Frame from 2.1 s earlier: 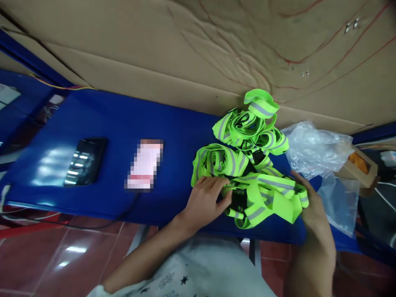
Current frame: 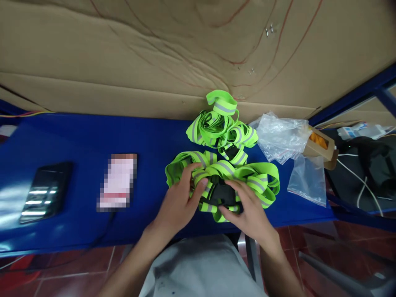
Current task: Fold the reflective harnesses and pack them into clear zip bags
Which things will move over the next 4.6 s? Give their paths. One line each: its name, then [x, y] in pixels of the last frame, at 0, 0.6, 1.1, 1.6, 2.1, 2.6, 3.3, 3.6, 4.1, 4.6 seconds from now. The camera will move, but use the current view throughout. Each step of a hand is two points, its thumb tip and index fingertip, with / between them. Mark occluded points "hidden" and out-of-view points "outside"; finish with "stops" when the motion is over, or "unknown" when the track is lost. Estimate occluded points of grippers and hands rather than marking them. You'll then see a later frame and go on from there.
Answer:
neon green reflective harness with black buckle: [235, 188] [247, 185] [246, 188] [237, 182] [275, 161] [242, 159] [223, 154] [221, 157] [215, 166] [211, 175]
left hand: [204, 184]/[202, 169] [220, 201]/[227, 186] [219, 202]/[221, 186] [217, 186]/[216, 181] [268, 147]/[264, 145] unknown
right hand: [224, 206]/[226, 182] [228, 211]/[228, 179] [227, 210]/[222, 180] [226, 201]/[223, 168] [275, 169]/[275, 123] [292, 104]/[227, 135] [257, 166]/[248, 100] [247, 137]/[227, 108] [247, 136]/[222, 102] [225, 145]/[212, 127]

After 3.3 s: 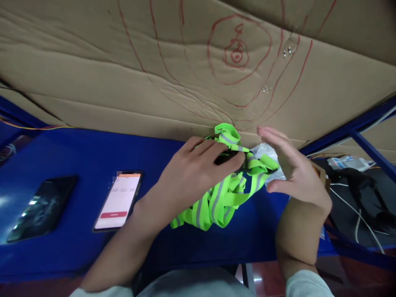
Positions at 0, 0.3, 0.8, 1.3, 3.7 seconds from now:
neon green reflective harness with black buckle: [229, 181] [228, 184] [220, 191] [215, 199] [178, 176]
left hand: [220, 165]/[240, 157] [235, 179]/[248, 148] [225, 172]/[227, 161] [223, 172]/[225, 161] [47, 134]/[68, 129]
right hand: [258, 195]/[251, 141] [249, 168]/[234, 144] [249, 164]/[229, 138] [228, 170]/[218, 155] [252, 210]/[252, 207]

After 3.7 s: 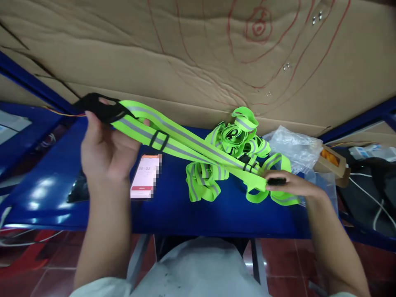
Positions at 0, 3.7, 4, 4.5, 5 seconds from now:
neon green reflective harness with black buckle: [198, 153] [215, 198] [213, 191] [210, 179] [236, 189]
right hand: [264, 189]/[265, 188] [380, 185]/[382, 173] unknown

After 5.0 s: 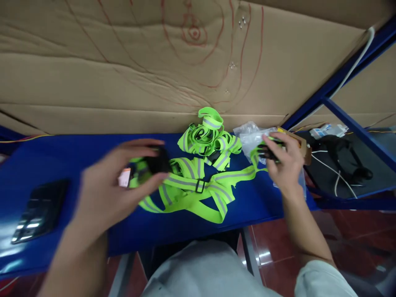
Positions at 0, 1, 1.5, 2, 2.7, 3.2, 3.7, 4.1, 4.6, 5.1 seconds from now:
neon green reflective harness with black buckle: [198, 186] [193, 176] [195, 166] [191, 157] [194, 157] [197, 154] [199, 156] [202, 148] [201, 148] [197, 142]
left hand: [177, 171]/[173, 157] [198, 147]/[193, 109] [199, 148]/[179, 95] [177, 142]/[194, 134] [204, 137]/[201, 127] [203, 136]/[200, 121] [208, 140]/[206, 124] [183, 126]/[224, 140] [199, 122]/[216, 131] [177, 124]/[212, 125]
right hand: [270, 154]/[264, 136] [206, 139]/[185, 111] [216, 155]/[200, 120] [215, 117]/[212, 109] [203, 116]/[195, 107] [195, 120]/[193, 117] [196, 132]/[196, 115] [216, 125]/[204, 117] [213, 147]/[204, 115] [212, 125]/[200, 113]

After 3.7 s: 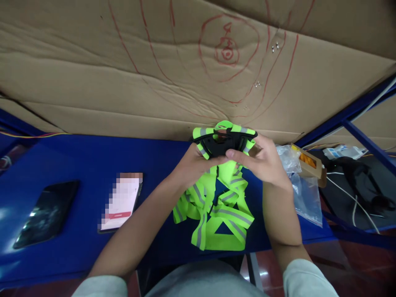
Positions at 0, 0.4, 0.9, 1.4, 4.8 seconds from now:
neon green reflective harness with black buckle: [224, 177] [232, 171] [227, 169] [227, 164] [114, 114]
left hand: [235, 161]/[231, 142] [223, 151]/[255, 164] [227, 142]/[240, 149] [214, 148]/[241, 147] [79, 84]/[110, 63]
right hand: [227, 153]/[225, 134] [245, 146]/[235, 138] [242, 170]/[234, 135] [242, 147]/[234, 135] [200, 152]/[200, 151]

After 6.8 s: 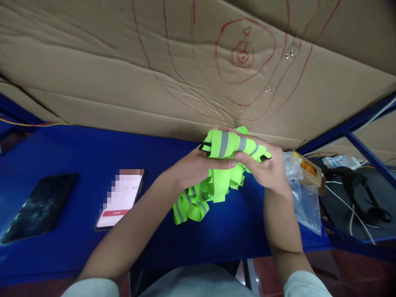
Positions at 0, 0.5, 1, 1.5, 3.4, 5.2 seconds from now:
neon green reflective harness with black buckle: [230, 157] [234, 162] [228, 172] [229, 157] [204, 126] [185, 176]
left hand: [241, 165]/[240, 141] [241, 173]/[248, 163] [236, 170]/[250, 175] [241, 175]/[244, 177] [221, 131]/[220, 126] [198, 182]/[191, 173]
right hand: [235, 155]/[234, 136] [240, 151]/[238, 132] [245, 154]/[233, 149] [248, 164]/[237, 135] [220, 167]/[202, 154] [286, 173]/[286, 166]

